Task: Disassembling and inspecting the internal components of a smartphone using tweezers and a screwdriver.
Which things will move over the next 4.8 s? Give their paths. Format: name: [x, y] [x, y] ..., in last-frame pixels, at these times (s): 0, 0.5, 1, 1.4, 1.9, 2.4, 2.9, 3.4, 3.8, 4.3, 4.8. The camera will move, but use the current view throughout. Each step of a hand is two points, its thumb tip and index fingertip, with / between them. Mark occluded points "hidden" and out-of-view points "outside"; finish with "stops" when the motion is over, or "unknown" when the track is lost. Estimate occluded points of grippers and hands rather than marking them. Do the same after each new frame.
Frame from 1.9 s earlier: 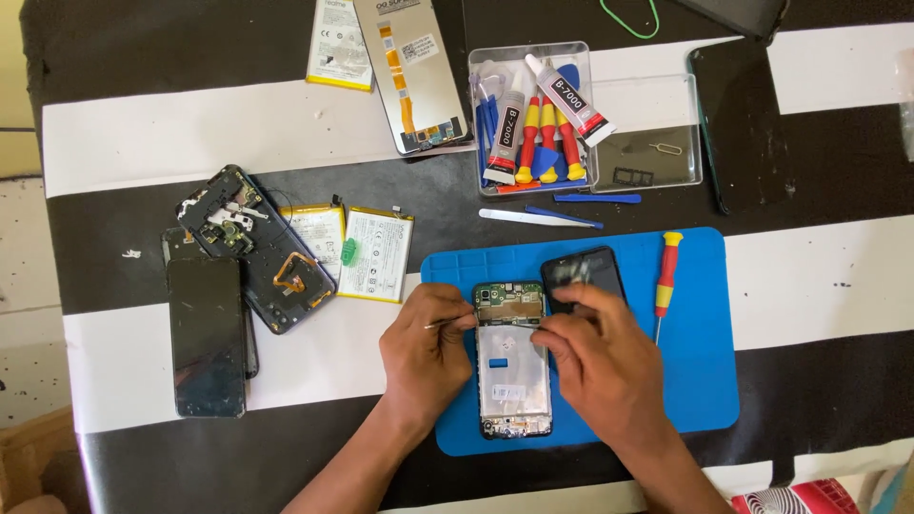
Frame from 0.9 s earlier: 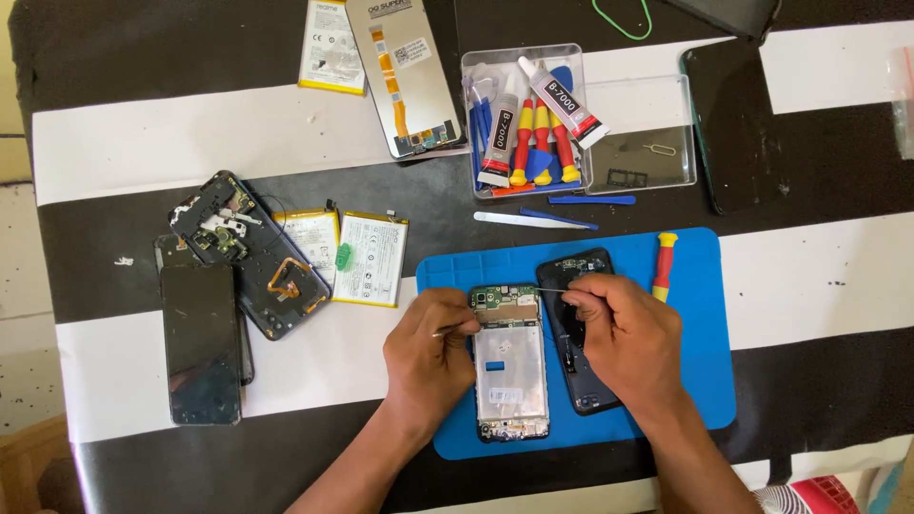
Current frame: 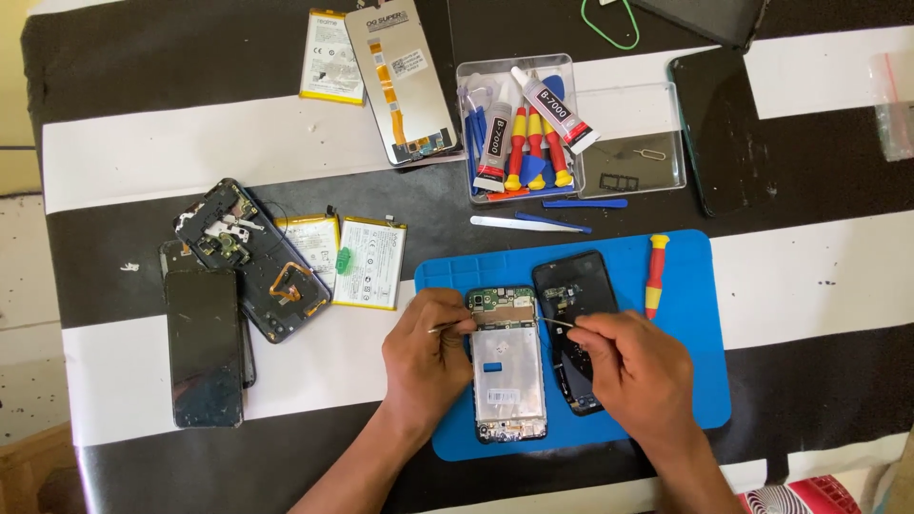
metal tweezers: [446, 326] [445, 327] [445, 326] [445, 329] [447, 333] [462, 349] [469, 344] [464, 340] stops
left hand: [454, 312]/[460, 328] [455, 310]/[459, 325] [455, 310]/[461, 325] [455, 313]/[461, 326] [458, 316]/[464, 327] [475, 327]/[480, 337] [484, 327]/[488, 331] [480, 324]/[482, 327] stops
right hand: [576, 337]/[580, 322] [564, 357]/[576, 341] [566, 344]/[577, 330] [568, 341]/[579, 325] [570, 343]/[578, 324] [570, 343]/[580, 328] [567, 342]/[574, 328] [572, 338]/[579, 326] [564, 353]/[576, 338] [574, 347]/[584, 333] [576, 346]/[585, 330]

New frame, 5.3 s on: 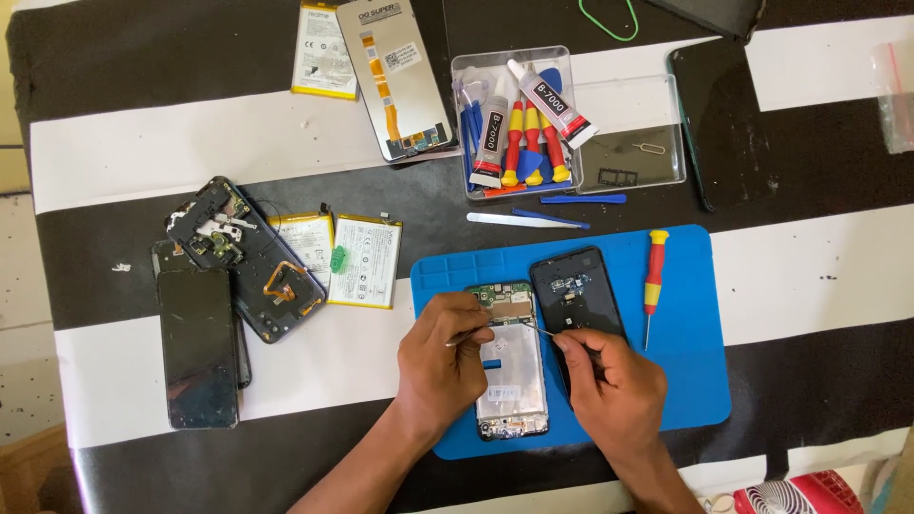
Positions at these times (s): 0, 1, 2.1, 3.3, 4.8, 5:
small black screwdriver: [566, 340] [574, 343] [576, 302] [579, 316] hidden hidden
metal tweezers: [463, 337] [469, 344] [445, 297] [433, 285] [461, 332] [463, 340]
left hand: [477, 321]/[481, 325] [492, 322]/[492, 318] [461, 291]/[468, 292] [462, 288]/[471, 293] [484, 322]/[484, 324] [481, 324]/[489, 330]
right hand: [560, 351]/[572, 332] [570, 354]/[579, 336] [576, 294]/[572, 298] [575, 319]/[573, 310] [552, 337]/[566, 320] [549, 339]/[564, 330]

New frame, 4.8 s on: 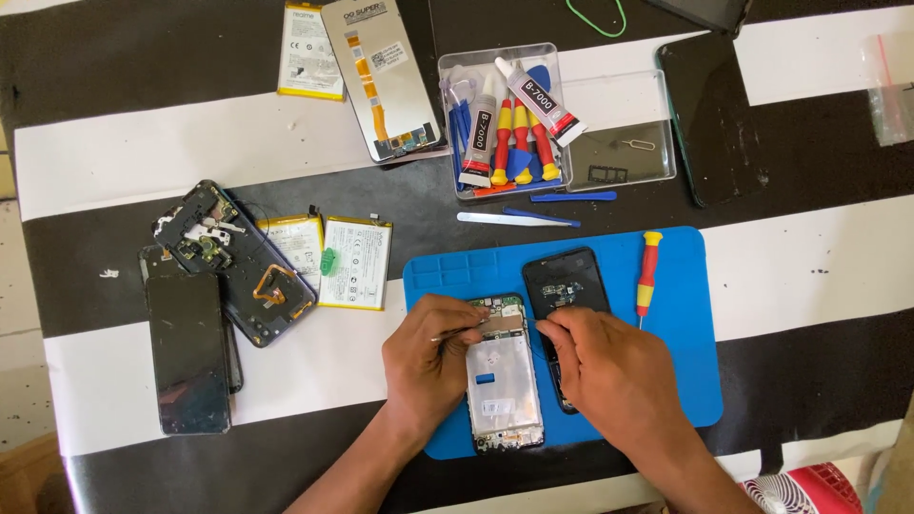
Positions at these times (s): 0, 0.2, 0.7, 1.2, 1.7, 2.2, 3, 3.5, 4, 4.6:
small black screwdriver: hidden hidden hidden hidden hidden hidden hidden hidden [565, 369] [542, 361]
metal tweezers: [450, 334] [453, 342] [460, 351] [455, 351] [469, 341] [486, 354] [488, 358] [491, 362] [490, 357] [487, 351]
left hand: [473, 324]/[473, 326] [470, 325]/[479, 332] [469, 331]/[480, 335] [471, 329]/[482, 336] [491, 321]/[499, 334] [500, 330]/[509, 341] [498, 330]/[507, 345] [492, 336]/[508, 350] [487, 333]/[507, 349] [487, 332]/[510, 336]
right hand: [542, 336]/[556, 320] [539, 339]/[554, 330] [528, 352]/[543, 340] [526, 352]/[543, 340] [536, 344]/[553, 336] [527, 347]/[548, 343] [517, 356]/[535, 345] [521, 380]/[524, 363] [547, 374]/[554, 353] [521, 371]/[527, 357]

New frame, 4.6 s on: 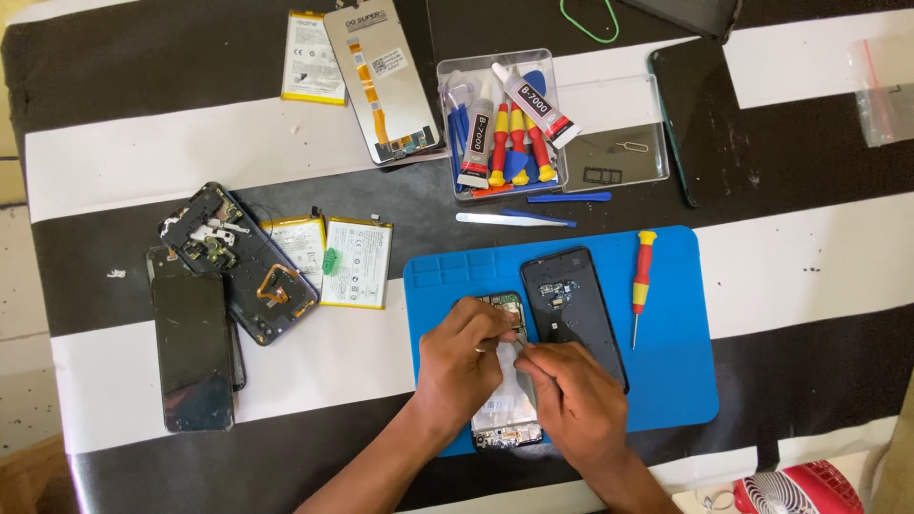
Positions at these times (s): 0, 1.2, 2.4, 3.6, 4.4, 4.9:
small black screwdriver: [540, 357] [540, 343] [575, 349] [555, 352] [517, 314] [503, 322]
metal tweezers: [486, 347] [447, 347] [454, 354] stops
left hand: [486, 329]/[508, 333] [449, 330]/[469, 335] stops
right hand: [519, 367]/[525, 352] [513, 357]/[522, 339] [548, 349]/[557, 334] [522, 355]/[532, 343] [518, 313]/[516, 307] [507, 325]/[508, 328]

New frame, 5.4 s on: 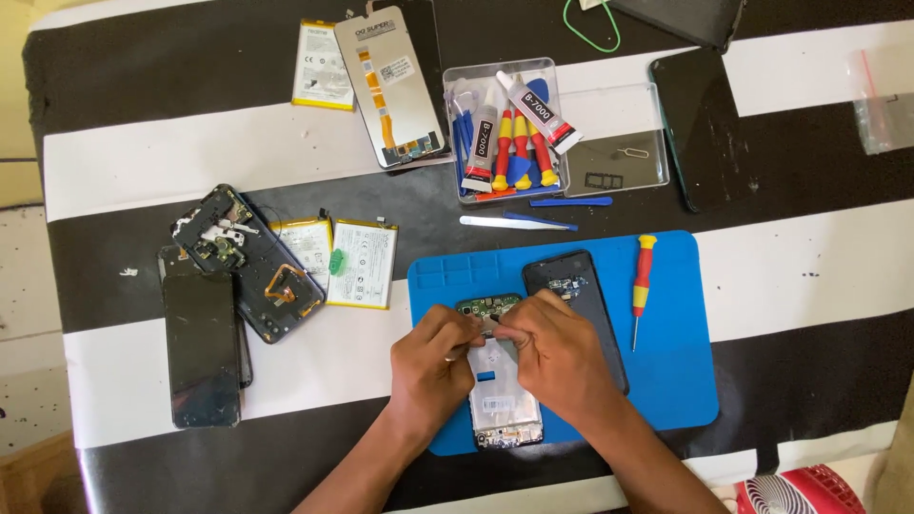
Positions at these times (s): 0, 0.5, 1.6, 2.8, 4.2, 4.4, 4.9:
small black screwdriver: [503, 327] [507, 322] [523, 316] [628, 371] [645, 335] stops
red and yellow screwdriver: [641, 284] [641, 284] [641, 284] [641, 284] [641, 275] [645, 274] [682, 284]
metal tweezers: [457, 353] [445, 338] [459, 350] stops
left hand: [454, 338]/[475, 341] [453, 323]/[473, 333] [467, 334]/[479, 339] [478, 338]/[482, 343] [477, 337]/[481, 342] [484, 339]/[481, 342] [475, 332]/[481, 339]
right hand: [509, 323]/[506, 335] [515, 320]/[511, 325] [530, 318]/[530, 320] [618, 366]/[611, 371] [622, 262]/[624, 229] [629, 260]/[643, 214] [699, 273]/[708, 249]

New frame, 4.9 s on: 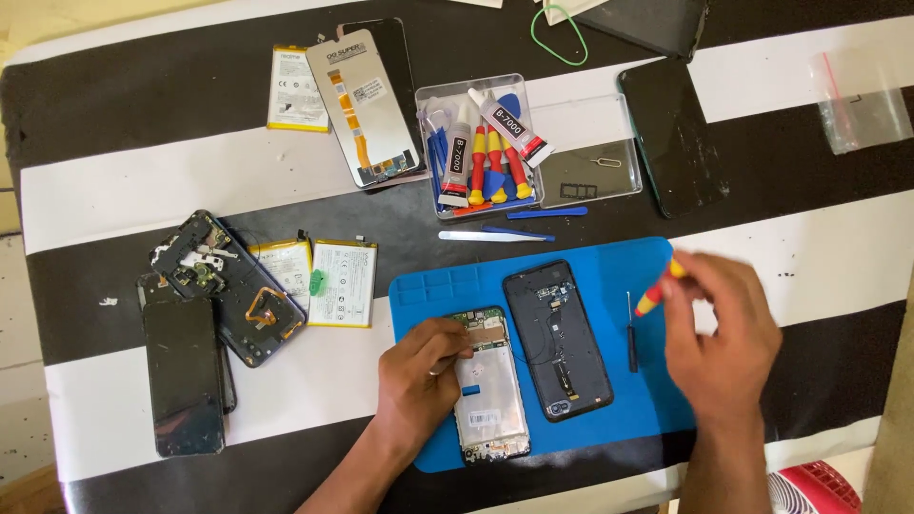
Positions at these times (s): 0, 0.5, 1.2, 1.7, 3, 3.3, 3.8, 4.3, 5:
red and yellow screwdriver: [656, 291] [649, 318] [640, 316] [650, 312] [564, 296] [561, 295] [559, 294] [563, 286] [571, 283]
right hand: [671, 280]/[679, 256] [640, 334]/[698, 297] [632, 330]/[695, 299] [645, 321]/[707, 296] [561, 312]/[598, 262] [557, 310]/[591, 261] [555, 309]/[588, 260] [562, 298]/[598, 250] [568, 295]/[606, 247]

